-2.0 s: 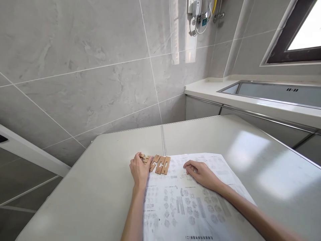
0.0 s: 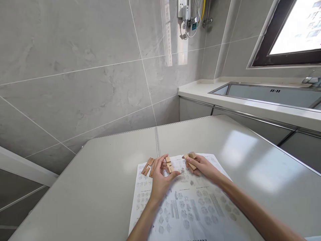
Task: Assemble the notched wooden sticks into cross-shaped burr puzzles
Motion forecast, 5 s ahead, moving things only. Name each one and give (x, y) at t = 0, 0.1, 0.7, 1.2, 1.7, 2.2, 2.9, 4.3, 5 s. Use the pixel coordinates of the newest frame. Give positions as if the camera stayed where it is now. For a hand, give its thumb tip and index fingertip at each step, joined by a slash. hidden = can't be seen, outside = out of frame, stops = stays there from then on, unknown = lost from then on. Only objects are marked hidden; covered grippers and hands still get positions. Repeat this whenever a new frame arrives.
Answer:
light notched wooden stick: (169, 165) (171, 165) (179, 170) (180, 170) (179, 171) (179, 171) (182, 176) (181, 171) (183, 173)
light notched wooden stick: (191, 164) (190, 164) (184, 165) (184, 165) (185, 166) (183, 169) (184, 173) (185, 168) (184, 171)
light notched wooden stick: (192, 157) (189, 157) (187, 163) (188, 163) (195, 157) (183, 162) (180, 170) stops
left hand: (180, 170)/(169, 155) (181, 171)/(169, 155) (191, 177)/(179, 160) (190, 178)/(179, 161) (190, 179)/(178, 161) (190, 179)/(178, 161) (194, 186)/(182, 164) (188, 179)/(177, 162) (190, 182)/(180, 164)
right hand: (187, 157)/(188, 165) (186, 157)/(188, 165) (186, 165)/(185, 166) (186, 165)/(184, 165) (190, 156)/(190, 158) (187, 161)/(186, 162) (189, 168)/(188, 173) (193, 161)/(192, 168) (187, 169)/(186, 167)

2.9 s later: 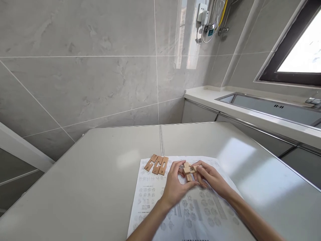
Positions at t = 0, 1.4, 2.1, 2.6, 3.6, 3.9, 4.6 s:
light notched wooden stick: (189, 173) (187, 169) (190, 171) (190, 172) (185, 166) (188, 171) (189, 174)
light notched wooden stick: (190, 171) (191, 166) (190, 170) (190, 170) (182, 164) (188, 167) (191, 170)
light notched wooden stick: (187, 167) (185, 166) (188, 167) (188, 167) (182, 162) (186, 165) (187, 167)
left hand: (200, 185)/(188, 162) (194, 178)/(184, 160) (196, 181)/(187, 162) (197, 181)/(185, 161) (191, 173)/(181, 158) (194, 178)/(187, 161) (195, 180)/(190, 163)
right hand: (197, 166)/(194, 171) (200, 160)/(198, 168) (194, 167)/(192, 166) (193, 168)/(191, 166) (194, 167)/(192, 166) (195, 167)/(196, 168) (194, 173)/(195, 171)

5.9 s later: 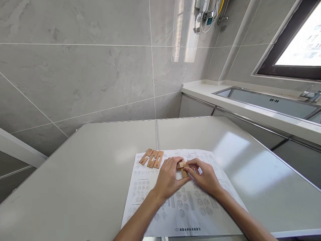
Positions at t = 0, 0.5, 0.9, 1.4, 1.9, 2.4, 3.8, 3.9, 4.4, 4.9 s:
light notched wooden stick: (184, 171) (183, 171) (182, 165) (184, 166) (187, 169) (191, 153) (203, 149) stops
light notched wooden stick: (183, 167) (183, 167) (180, 163) (182, 164) (184, 166) (190, 153) (204, 149) stops
light notched wooden stick: (181, 164) (182, 164) (179, 161) (183, 163) (186, 165) (191, 151) (202, 149) stops
left hand: (192, 177)/(185, 160) (192, 179)/(185, 160) (191, 174)/(180, 155) (193, 177)/(181, 156) (194, 180)/(185, 159) (188, 172)/(178, 152) (185, 172)/(187, 166) (185, 172)/(187, 166) (184, 170)/(186, 166) (168, 161)/(163, 152)
right hand: (186, 167)/(187, 167) (188, 165)/(187, 166) (188, 161)/(184, 160) (188, 161)/(192, 173) (190, 160)/(191, 173) (195, 153)/(194, 164) (203, 153)/(203, 150) (203, 153)/(204, 150) (204, 152)/(203, 149) (196, 156)/(198, 154)

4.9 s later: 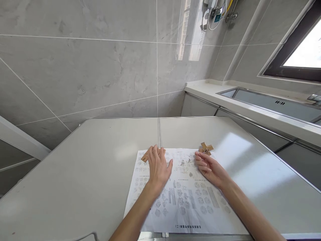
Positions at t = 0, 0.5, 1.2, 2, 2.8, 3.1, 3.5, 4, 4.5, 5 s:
flat brown notched wooden piece: (146, 155) hidden hidden (168, 155) (171, 152) (175, 150) (182, 155) (185, 159) stops
flat brown notched wooden piece: hidden hidden (169, 159) (164, 165) stops
flat brown slotted wooden piece: (163, 155) (164, 154) (173, 165) (175, 166) (178, 172) (185, 159) (191, 152) stops
left hand: (170, 158)/(165, 150) (164, 156)/(160, 148) (166, 152)/(168, 149) (165, 153)/(164, 156) (167, 149)/(169, 157) (171, 150)/(173, 157) (183, 158)/(183, 161) (186, 161)/(184, 165) stops
right hand: (198, 155)/(200, 153) (196, 156)/(199, 155) (196, 155)/(198, 158) (185, 171)/(180, 162) (184, 173)/(180, 170) (188, 161)/(188, 162) (194, 155)/(193, 155) (193, 156)/(191, 154) (193, 157)/(190, 150) (193, 158)/(189, 151)

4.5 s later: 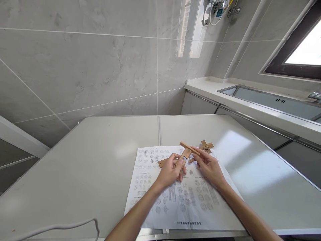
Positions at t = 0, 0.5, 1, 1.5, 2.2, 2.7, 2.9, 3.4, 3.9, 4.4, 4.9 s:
flat brown notched wooden piece: (185, 157) (184, 157) (183, 158) (183, 157) (183, 157) (183, 156) (183, 156) (182, 155) (161, 142) (174, 149) (173, 147)
flat brown notched wooden piece: (164, 163) (164, 163) (164, 163) (164, 163) (164, 163) (164, 163) (164, 163) (164, 163) (164, 163) (174, 168) (173, 169)
flat brown slotted wooden piece: (190, 149) (190, 149) (189, 150) (189, 150) (188, 152) (185, 154) (185, 154) (184, 154) (161, 141) (174, 147) (174, 146)
left hand: (185, 158)/(183, 162) (184, 158)/(183, 162) (184, 157)/(183, 162) (183, 157)/(182, 162) (183, 157)/(183, 161) (184, 157)/(184, 159) (184, 157)/(184, 159) (183, 156)/(183, 158) (163, 143)/(163, 147) (175, 150)/(176, 152) (175, 149)/(175, 152)
right hand: (194, 155)/(190, 147) (193, 155)/(189, 149) (193, 157)/(189, 150) (193, 157)/(189, 150) (191, 160)/(187, 152) (190, 161)/(184, 152) (189, 161)/(184, 153) (189, 161)/(186, 149) (184, 169)/(178, 161) (184, 169)/(176, 161) (183, 172)/(175, 164)

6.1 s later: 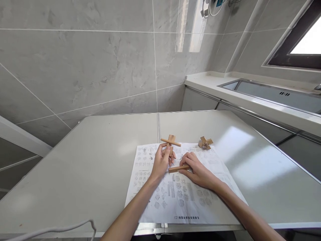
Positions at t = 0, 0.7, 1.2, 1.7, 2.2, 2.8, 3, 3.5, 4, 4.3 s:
flat brown notched wooden piece: (171, 143) (169, 142) (167, 140) (168, 141) (168, 141) (174, 146) (175, 148) (175, 148) (176, 148) (178, 149)
flat brown notched wooden piece: (179, 169) (192, 155) (202, 148) (192, 149) (191, 142) (190, 141) (187, 145) (183, 148) stops
flat brown slotted wooden piece: (171, 143) (169, 141) (168, 139) (169, 140) (169, 139) (175, 144) (175, 146) (175, 146) (175, 147) (177, 147)
left hand: (171, 146)/(172, 148) (171, 144)/(171, 147) (167, 142)/(170, 145) (167, 142)/(170, 146) (167, 141)/(173, 145) (174, 147)/(180, 151) (176, 149)/(181, 154) (175, 150)/(182, 154) (176, 151)/(183, 155) (177, 152)/(184, 158)
right hand: (182, 169)/(182, 169) (191, 156)/(191, 155) (199, 147)/(199, 155) (191, 147)/(186, 147) (190, 145)/(189, 152) (193, 145)/(188, 146) (191, 149)/(188, 153) (189, 151)/(189, 157) (189, 150)/(189, 156) (188, 151)/(186, 156)

